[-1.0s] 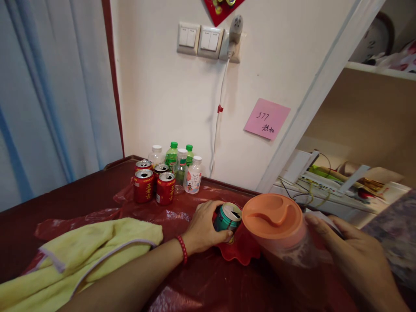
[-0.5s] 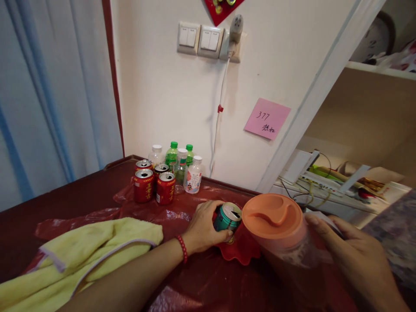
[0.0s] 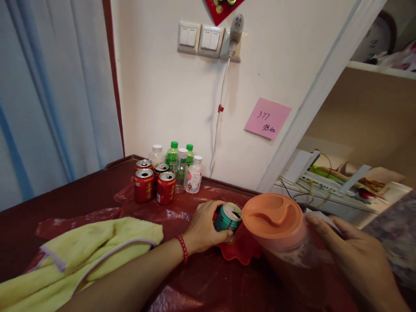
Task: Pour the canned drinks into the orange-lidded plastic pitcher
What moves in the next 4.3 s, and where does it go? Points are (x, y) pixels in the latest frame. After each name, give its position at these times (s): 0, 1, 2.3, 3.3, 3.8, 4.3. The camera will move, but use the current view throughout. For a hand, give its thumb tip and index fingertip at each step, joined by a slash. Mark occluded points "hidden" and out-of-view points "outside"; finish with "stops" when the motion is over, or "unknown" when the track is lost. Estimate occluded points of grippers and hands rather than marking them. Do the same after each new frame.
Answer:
right hand: (310, 215)/(308, 223) (307, 216)/(306, 218) (308, 215)/(314, 230) (308, 215)/(308, 223) unknown

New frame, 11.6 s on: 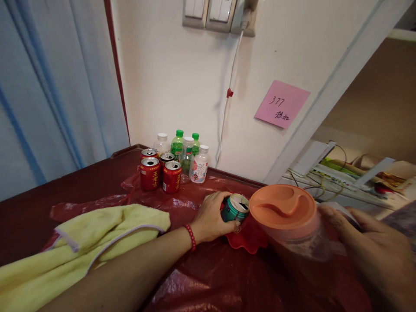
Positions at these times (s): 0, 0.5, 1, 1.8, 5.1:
orange-lidded plastic pitcher: (295, 236) (294, 235) (293, 235) (293, 235) (354, 248)
right hand: (321, 207)/(323, 214) (319, 207)/(321, 213) (319, 207)/(321, 214) (319, 206)/(320, 213) outside/(380, 224)

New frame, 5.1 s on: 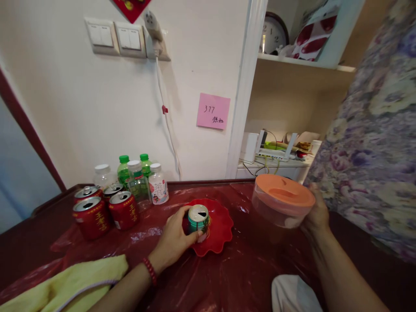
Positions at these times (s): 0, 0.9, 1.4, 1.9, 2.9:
green drink can: (198, 222) (198, 223) (198, 223) (197, 225) (254, 263)
left hand: (199, 230)/(195, 209) (193, 215)/(188, 200) (147, 184)/(153, 183) (127, 178)/(139, 177) (145, 178)/(149, 177)
right hand: (311, 181)/(296, 187) outside/(414, 194) (199, 232)/(205, 195) (193, 232)/(202, 195) (252, 281)/(254, 213)

